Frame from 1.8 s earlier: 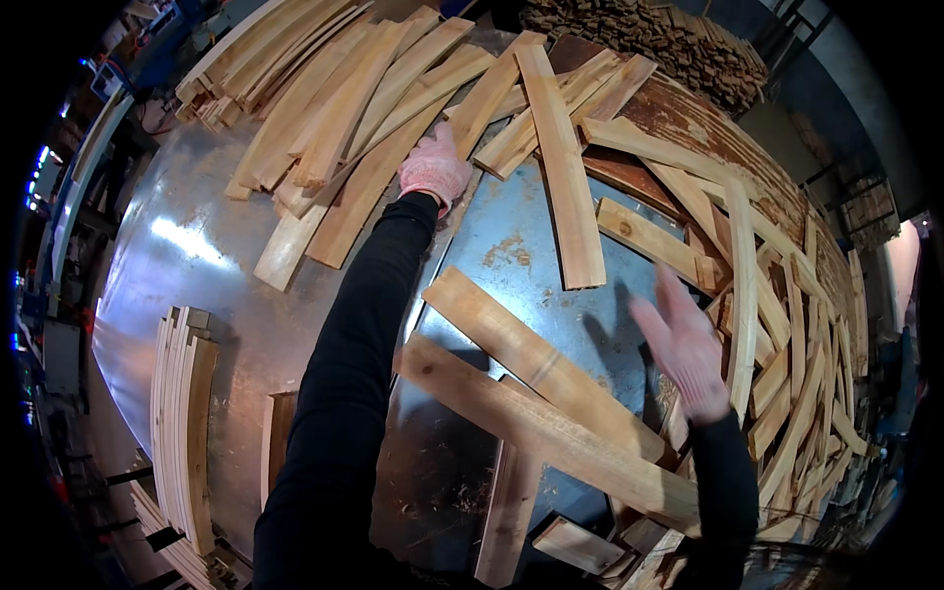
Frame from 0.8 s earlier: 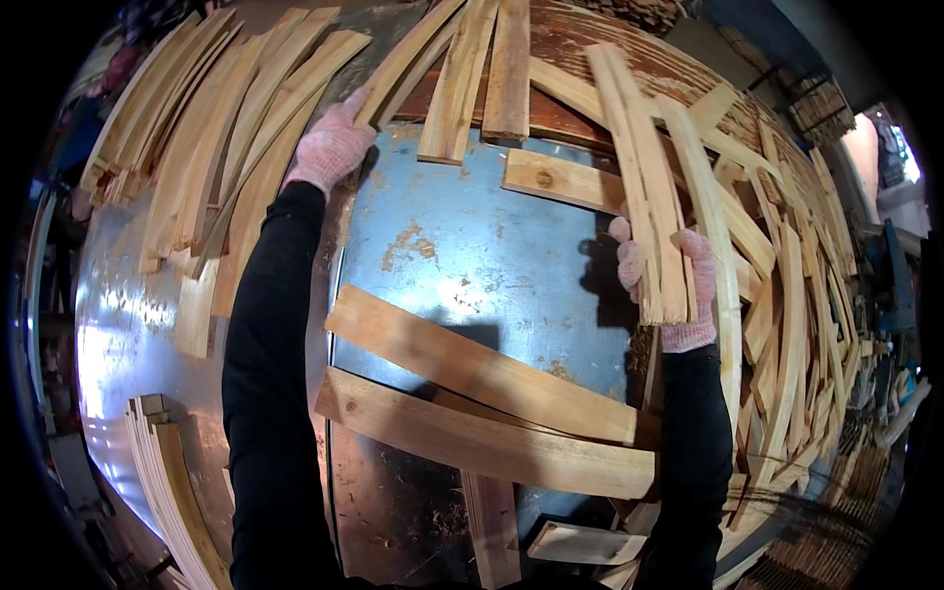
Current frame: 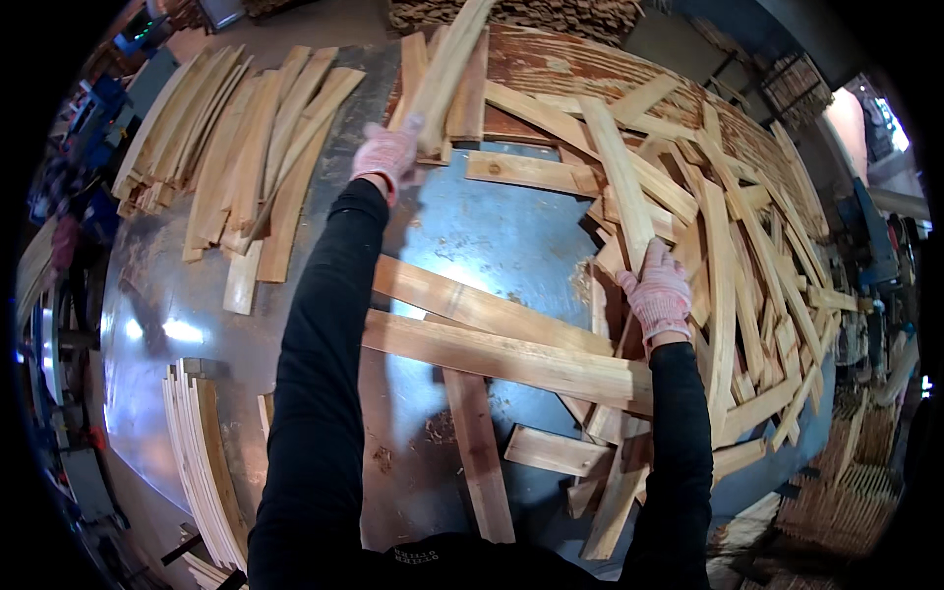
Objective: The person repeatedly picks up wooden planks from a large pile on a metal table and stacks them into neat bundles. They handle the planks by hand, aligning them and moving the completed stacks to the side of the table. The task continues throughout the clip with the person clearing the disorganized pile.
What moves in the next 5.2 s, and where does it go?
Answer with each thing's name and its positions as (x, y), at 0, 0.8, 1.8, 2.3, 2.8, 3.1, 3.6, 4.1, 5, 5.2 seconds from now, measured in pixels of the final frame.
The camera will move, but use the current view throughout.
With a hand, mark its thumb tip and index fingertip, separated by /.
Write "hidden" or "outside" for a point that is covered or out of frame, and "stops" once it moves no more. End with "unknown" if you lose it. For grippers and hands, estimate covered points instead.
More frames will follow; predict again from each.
narrow wooden plank: (450, 66) (422, 86) stops
pale pinkish wooden plank: (501, 358) (360, 369) (352, 405) (367, 400) (360, 402) (380, 445) (362, 432) (396, 446) (362, 471) (287, 459)
yellowish wooden plank: (622, 180) (382, 395) (469, 434) (401, 448) (382, 426) (405, 473) (387, 456) (414, 483) (406, 471) (406, 471)
tan wooden plank: hidden (511, 362) (483, 520) (483, 520) (415, 512) (440, 507) (413, 485) (418, 505) stops
reddish wooden plank: hidden hidden hidden hidden hidden (776, 464) (757, 521) (445, 509) (579, 503) (579, 503)
left hand: (426, 130)/(409, 147) (343, 411)/(408, 405) (350, 492)/(378, 463) (434, 509)/(440, 491) (430, 507)/(448, 488) (429, 505)/(435, 493) (414, 537)/(377, 534) (424, 552)/(387, 510) (382, 578)/(371, 539) (333, 576)/(308, 556)
right hand: (623, 267)/(659, 233) (562, 389)/(578, 323) (535, 507)/(479, 492) (554, 448)/(575, 400) (450, 532)/(454, 519) (712, 499)/(736, 496) (701, 541)/(706, 533) (452, 540)/(464, 525) (452, 546)/(459, 520) (456, 533)/(458, 508)

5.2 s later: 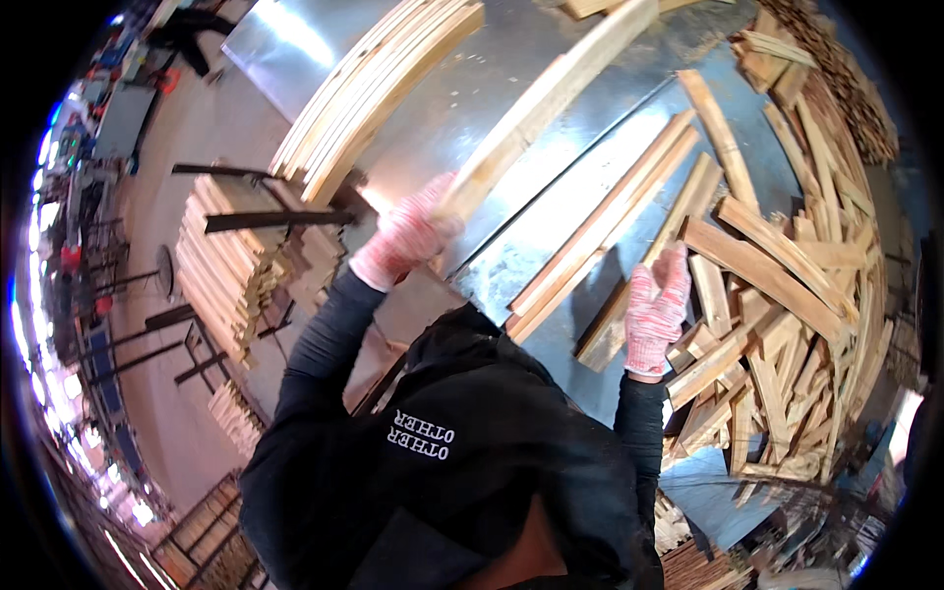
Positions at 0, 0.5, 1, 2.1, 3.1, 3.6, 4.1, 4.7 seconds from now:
pale pinkish wooden plank: (543, 106) (499, 140) (484, 135) stops
yellowish wooden plank: (602, 206) (602, 206) (602, 206) (602, 206) (591, 184) (579, 194) (608, 170) (611, 179)
tan wooden plank: (611, 224) (611, 224) (611, 224) (611, 224) (604, 195) (590, 198) (619, 180) (620, 189)
brown streaked wooden plank: (658, 248) (658, 248) (658, 248) (658, 248) (637, 236) (602, 200) (631, 189) (628, 196)
reddish wooden plank: (764, 276) (734, 252) (722, 284) (663, 110) (601, 176) (585, 188) (606, 163) (606, 172)
wooden plank with dark knot: (792, 257) (792, 257) (792, 257) (792, 257) (792, 257) (780, 249) (693, 227) (630, 180)
left hand: (467, 231)/(473, 189) (412, 250)/(401, 200) (545, 308)/(539, 233) (579, 219)/(582, 188) (573, 258)/(553, 188) (559, 237)/(567, 192) (569, 247)/(553, 184) (571, 275)/(561, 204)
right hand: (643, 269)/(680, 244) (706, 261)/(730, 218) (731, 295)/(742, 256) (749, 227)/(721, 213) (593, 272)/(595, 258) (751, 244)/(774, 207) (742, 156)/(710, 149) (653, 160)/(653, 179)

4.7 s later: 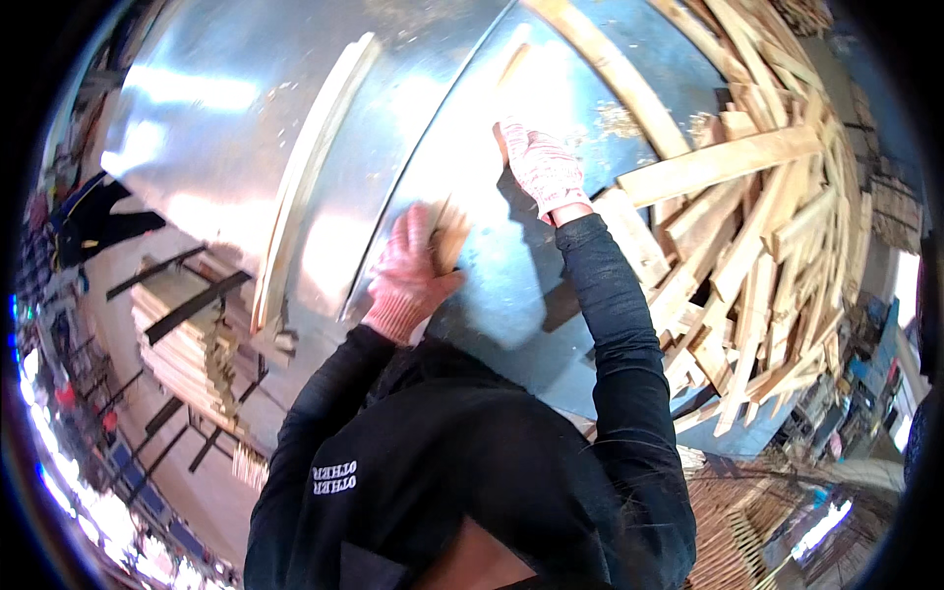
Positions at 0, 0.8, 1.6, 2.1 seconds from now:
yellowish wooden plank: (469, 156) (465, 179) stops
tan wooden plank: (482, 164) (479, 185) stops
wide light wooden plank: (617, 74) hidden (631, 120) (626, 120)
reddish wooden plank: (457, 151) (450, 175) stops
wooden plank with dark knot: (479, 155) (703, 101) (710, 165) (710, 165)
left hand: (459, 274)/(419, 205) (593, 227)/(584, 192) (571, 238)/(557, 183) (540, 222)/(547, 179)
right hand: (513, 114)/(532, 131) (694, 113)/(713, 107) (742, 157)/(759, 162) (769, 200)/(795, 197)

